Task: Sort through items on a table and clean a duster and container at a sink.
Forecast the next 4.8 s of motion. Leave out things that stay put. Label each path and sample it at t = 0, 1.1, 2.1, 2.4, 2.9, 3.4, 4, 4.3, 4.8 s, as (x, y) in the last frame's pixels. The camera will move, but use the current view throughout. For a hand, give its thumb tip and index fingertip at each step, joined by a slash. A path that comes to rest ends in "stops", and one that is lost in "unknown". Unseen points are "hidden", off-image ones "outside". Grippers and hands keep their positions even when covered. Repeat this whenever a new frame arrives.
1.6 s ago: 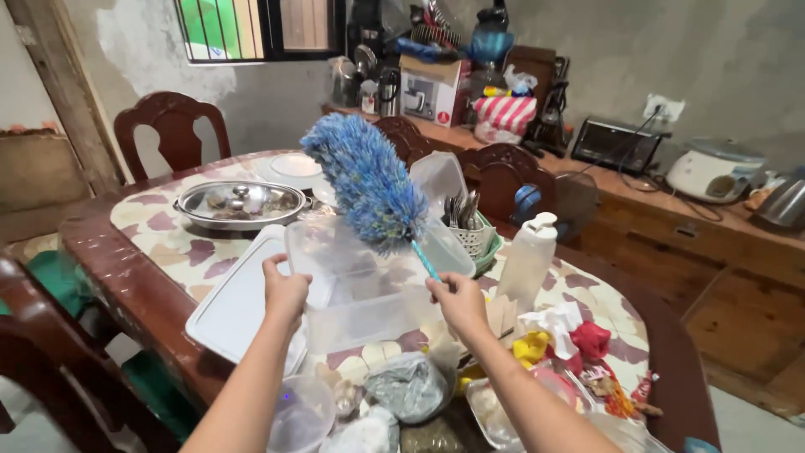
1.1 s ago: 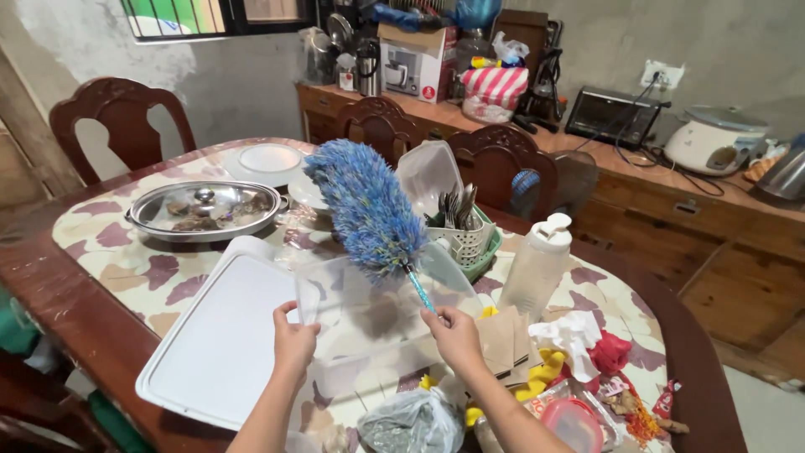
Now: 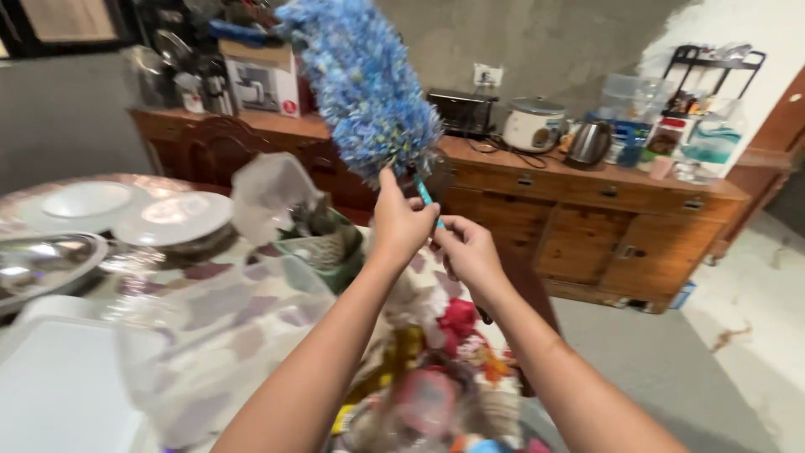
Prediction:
blue fluffy duster: (367, 101) (435, 263) (440, 254) stops
round clear plastic container: outside outside outside outside outside outside (126, 451) (259, 404) (452, 373)
left hand: (434, 203)/(400, 169) (496, 300)/(460, 277) (450, 271)/(413, 244) (347, 283)/(311, 254) (101, 421)/(91, 381) outside outside/(95, 434) (221, 431)/(231, 392) (395, 345)/(403, 354)
right hand: (435, 227)/(428, 228) (510, 333)/(506, 324) (459, 257)/(453, 247) (360, 268)/(354, 256) (115, 404)/(113, 386) outside outside/(146, 413) (273, 411)/(295, 372) (467, 384)/(476, 366)

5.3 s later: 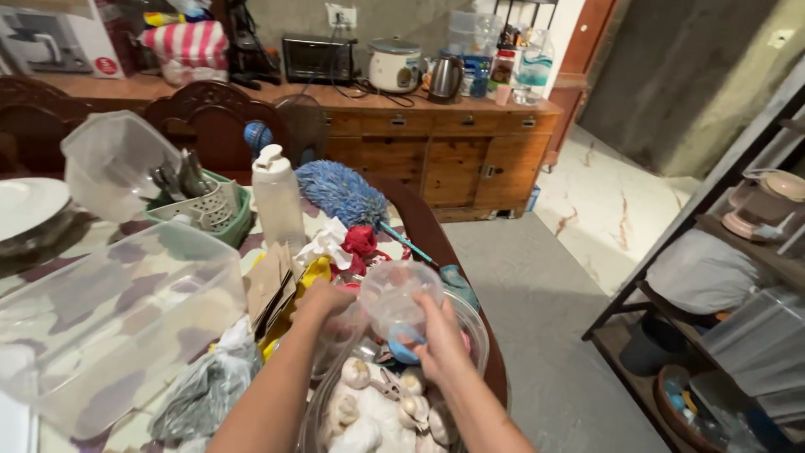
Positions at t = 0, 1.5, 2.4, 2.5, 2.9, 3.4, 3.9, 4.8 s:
round clear plastic container: (401, 299) outside hidden hidden hidden hidden hidden hidden
small container with pink lid: (348, 299) (754, 388) hidden hidden hidden hidden hidden hidden
left hand: (361, 294)/(322, 281) (741, 380)/(709, 365) unknown
right hand: (419, 297)/(422, 289) outside unknown

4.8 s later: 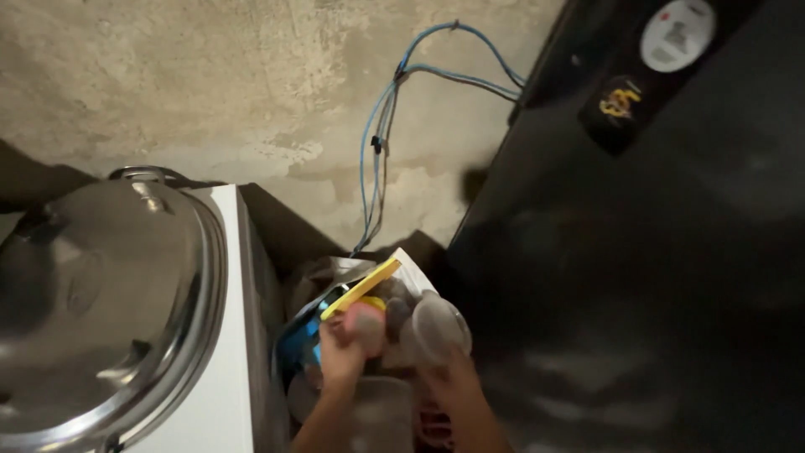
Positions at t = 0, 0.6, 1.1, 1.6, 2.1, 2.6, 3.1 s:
round clear plastic container: (436, 332) (426, 332) (426, 328) (406, 326) (376, 346) outside hidden
small container with pink lid: (364, 326) (380, 350) (385, 346) (375, 348) (334, 361) stops
left hand: (356, 336)/(345, 317) (374, 348)/(351, 327) (366, 348)/(359, 329) (378, 335)/(357, 316) (342, 331)/(305, 303) outside unknown
right hand: (423, 364)/(435, 341) (435, 353)/(436, 354) (423, 347)/(413, 348) (420, 331)/(416, 326) (392, 324)/(386, 321) outside/(258, 415) unknown

